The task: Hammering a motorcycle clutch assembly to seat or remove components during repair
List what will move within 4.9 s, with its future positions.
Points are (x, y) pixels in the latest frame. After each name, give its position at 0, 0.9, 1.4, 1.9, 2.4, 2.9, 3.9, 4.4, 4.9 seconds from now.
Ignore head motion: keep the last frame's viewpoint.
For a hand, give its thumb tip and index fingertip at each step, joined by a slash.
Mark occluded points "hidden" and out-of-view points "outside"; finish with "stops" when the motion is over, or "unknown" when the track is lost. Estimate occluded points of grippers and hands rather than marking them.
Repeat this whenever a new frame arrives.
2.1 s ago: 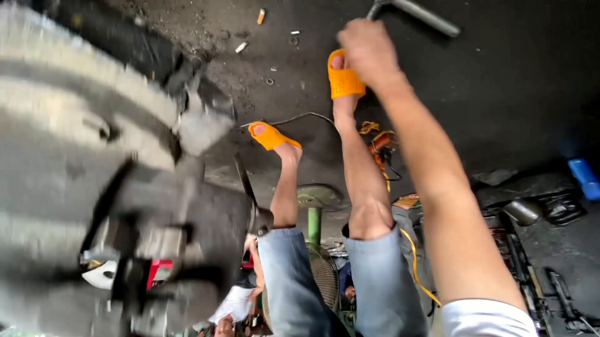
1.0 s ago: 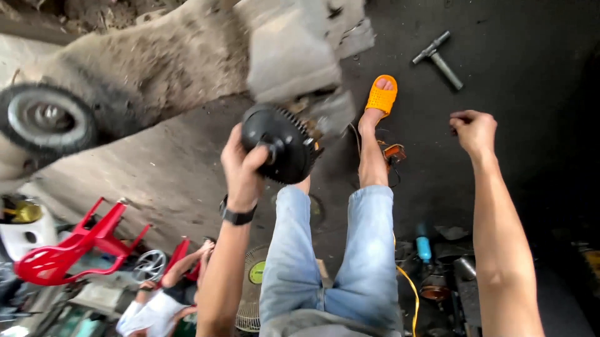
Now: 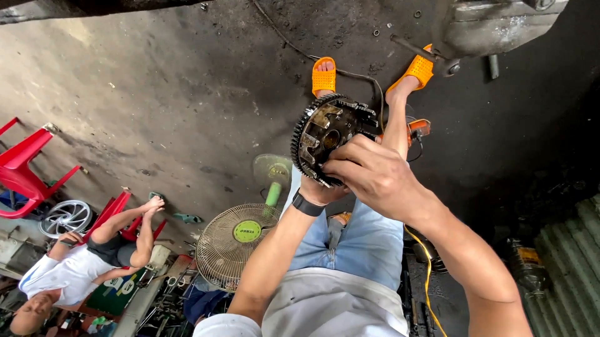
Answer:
black toothed clutch basket: (333, 140) (365, 116) (394, 113) (399, 119) (392, 139) (380, 156) (497, 132) (499, 132) (398, 167)
left hand: (321, 133)/(362, 129) (349, 126)/(366, 118) (381, 128)/(377, 128) (382, 150)/(367, 135) (394, 118)/(392, 94) (377, 140)/(369, 115) (503, 123)/(500, 77) (529, 179)/(519, 86) (376, 198)/(391, 133)
right hand: (332, 166)/(326, 168) (356, 166)/(421, 127) (407, 151)/(450, 116) (425, 154)/(451, 117) (419, 165)/(429, 121) (407, 173)/(416, 137) (517, 154)/(525, 117) (521, 149)/(515, 118) (462, 174)/(454, 142)

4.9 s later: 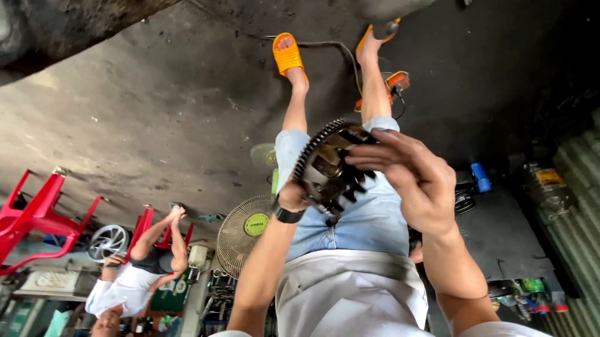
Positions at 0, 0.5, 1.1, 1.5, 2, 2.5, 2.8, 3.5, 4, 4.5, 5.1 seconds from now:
black toothed clutch basket: (335, 168) (290, 181) (283, 184) (293, 180) (288, 190) (294, 192) (307, 181) (305, 181) (315, 187) (299, 183) (252, 161)
small metal rivet: hidden hidden hidden (287, 166) hidden hidden hidden (313, 170) (334, 142) (350, 121) (285, 52)
left hand: (326, 199)/(330, 128) (292, 201)/(295, 148) (283, 196)/(288, 154) (272, 188)/(293, 171) (264, 185)/(300, 172) (273, 192)/(301, 182) (281, 193)/(304, 185) (272, 182)/(307, 159) (282, 187)/(314, 163) (292, 200)/(297, 170) (248, 176)/(254, 153)
right hand: (387, 169)/(376, 136) (289, 165)/(289, 165) (283, 170)/(282, 172) (287, 171)/(286, 171) (291, 177)/(279, 151) (295, 180)/(286, 154) (286, 182)/(296, 162) (320, 175)/(319, 174) (389, 135)/(384, 129) (336, 122)/(337, 123) (283, 55)/(285, 54)

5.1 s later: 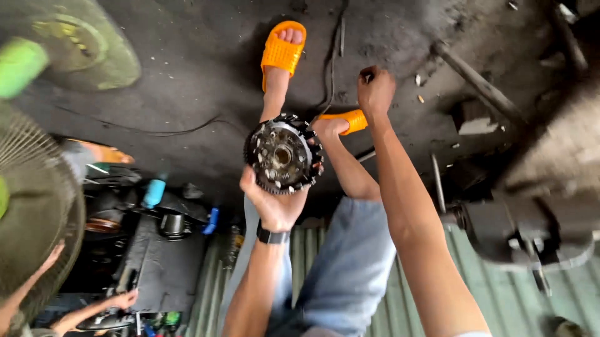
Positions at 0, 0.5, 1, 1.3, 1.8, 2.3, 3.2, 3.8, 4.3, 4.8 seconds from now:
black toothed clutch basket: (283, 154) (293, 181) (349, 247) outside outside outside outside outside outside (540, 333)
thin metal file: (342, 37) (419, 89) (527, 162) (549, 313) outside outside hidden hidden (485, 326) (393, 144)
left hand: (251, 166)/(280, 136) (288, 65)/(298, 50) (335, 270)/(349, 219) outside outside outside outside outside outside outside/(583, 331)
right hand: (363, 75)/(361, 74) (352, 53)/(355, 56) (512, 171)/(507, 181) (528, 308)/(524, 304) outside outside outside outside outside (413, 172)/(406, 176)

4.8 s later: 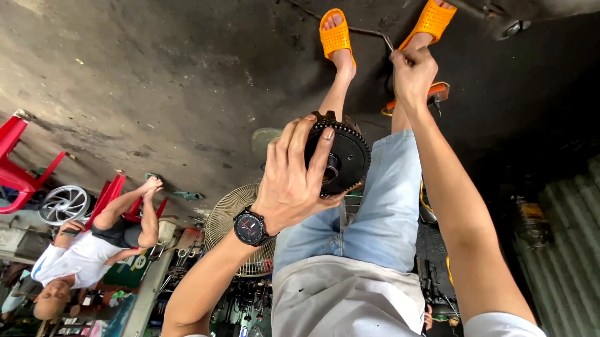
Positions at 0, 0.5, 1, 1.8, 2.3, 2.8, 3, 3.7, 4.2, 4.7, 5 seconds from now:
black toothed clutch basket: (335, 155) (344, 157) (339, 191) (358, 175) (353, 178) (395, 197) (409, 199) (360, 117) (371, 157) (378, 169) (375, 175)
steel hammer: (527, 14) (527, 14) (527, 14) (527, 14) (527, 14) (527, 14) (527, 14) (527, 14) outside (452, 210) (431, 202)
thin metal file: (389, 45) hidden hidden hidden hidden hidden hidden outside hidden hidden hidden
left hand: (358, 181)/(328, 132) (368, 189)/(340, 128) (292, 203)/(325, 135) (315, 180)/(346, 149) (310, 180)/(350, 147) (344, 188)/(393, 167) (383, 175)/(424, 165) (342, 109)/(354, 109) (347, 145)/(365, 130) (324, 172)/(367, 144) (330, 191)/(363, 160)
right hand: (397, 55)/(397, 65) (413, 87)/(399, 73) (452, 123)/(464, 115) (385, 174)/(388, 185) (392, 173)/(386, 181) (419, 186)/(425, 152) (505, 215)/(494, 157) outside outside (456, 260)/(484, 233) (436, 250)/(455, 232)

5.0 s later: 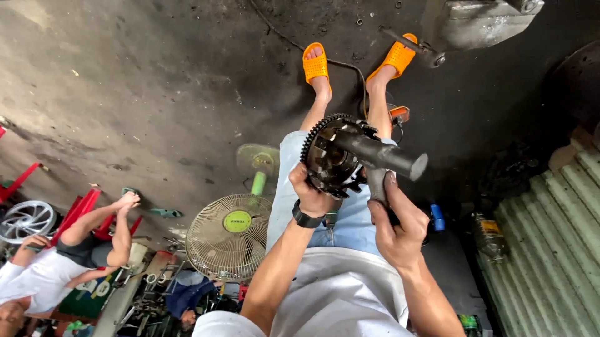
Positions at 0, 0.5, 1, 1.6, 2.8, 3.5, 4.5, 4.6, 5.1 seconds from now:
black toothed clutch basket: (338, 154) (333, 148) (326, 162) (380, 167) (515, 16) (519, 12) (527, 6) (519, 14) (533, 9)
steel hammer: (378, 170) (421, 196) (401, 199) (486, 195) (589, 22) (586, 23) (577, 72) (562, 67) (576, 52)
left hand: (304, 167)/(330, 143) (296, 164)/(334, 136) (291, 167)/(317, 143) (388, 209)/(366, 136) outside outside outside outside outside
right hand: (381, 201)/(391, 183) (400, 218)/(404, 231) (392, 220)/(395, 221) (465, 204)/(463, 157) (560, 18)/outside (572, 5)/(560, 2) (559, 100)/outside (552, 79)/(598, 50) (538, 62)/(556, 35)

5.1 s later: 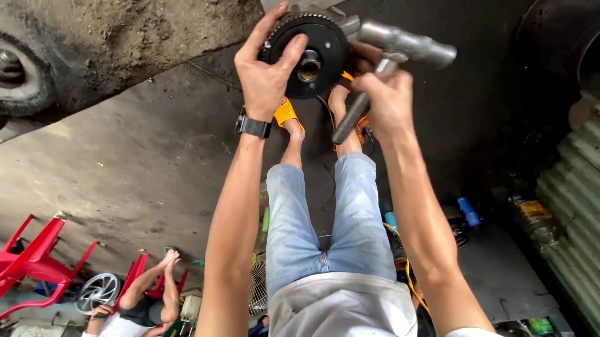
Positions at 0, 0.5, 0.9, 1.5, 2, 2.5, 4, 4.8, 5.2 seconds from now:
black toothed clutch basket: (306, 55) (268, 150) (280, 177) (309, 145) (310, 75) (309, 59) (302, 48) (304, 56) (307, 54)
steel hammer: (386, 66) (441, 172) (409, 161) (387, 140) (380, 61) (368, 50) (429, 80) (361, 78) (376, 85)
left hand: (300, 39)/(284, 10) (268, 131)/(295, 123) (297, 147)/(303, 132) (289, 131)/(288, 103) (300, 57)/(286, 29) (301, 39)/(287, 14) (297, 28)/(285, 2) (298, 34)/(290, 14) (300, 38)/(286, 13)
right hand: (355, 84)/(359, 59) (388, 185)/(394, 154) (369, 173)/(374, 156) (339, 170)/(365, 144) (351, 72)/(369, 65) (348, 50)/(357, 47) (389, 76)/(400, 90) (363, 103)/(364, 116) (359, 112)/(374, 114)

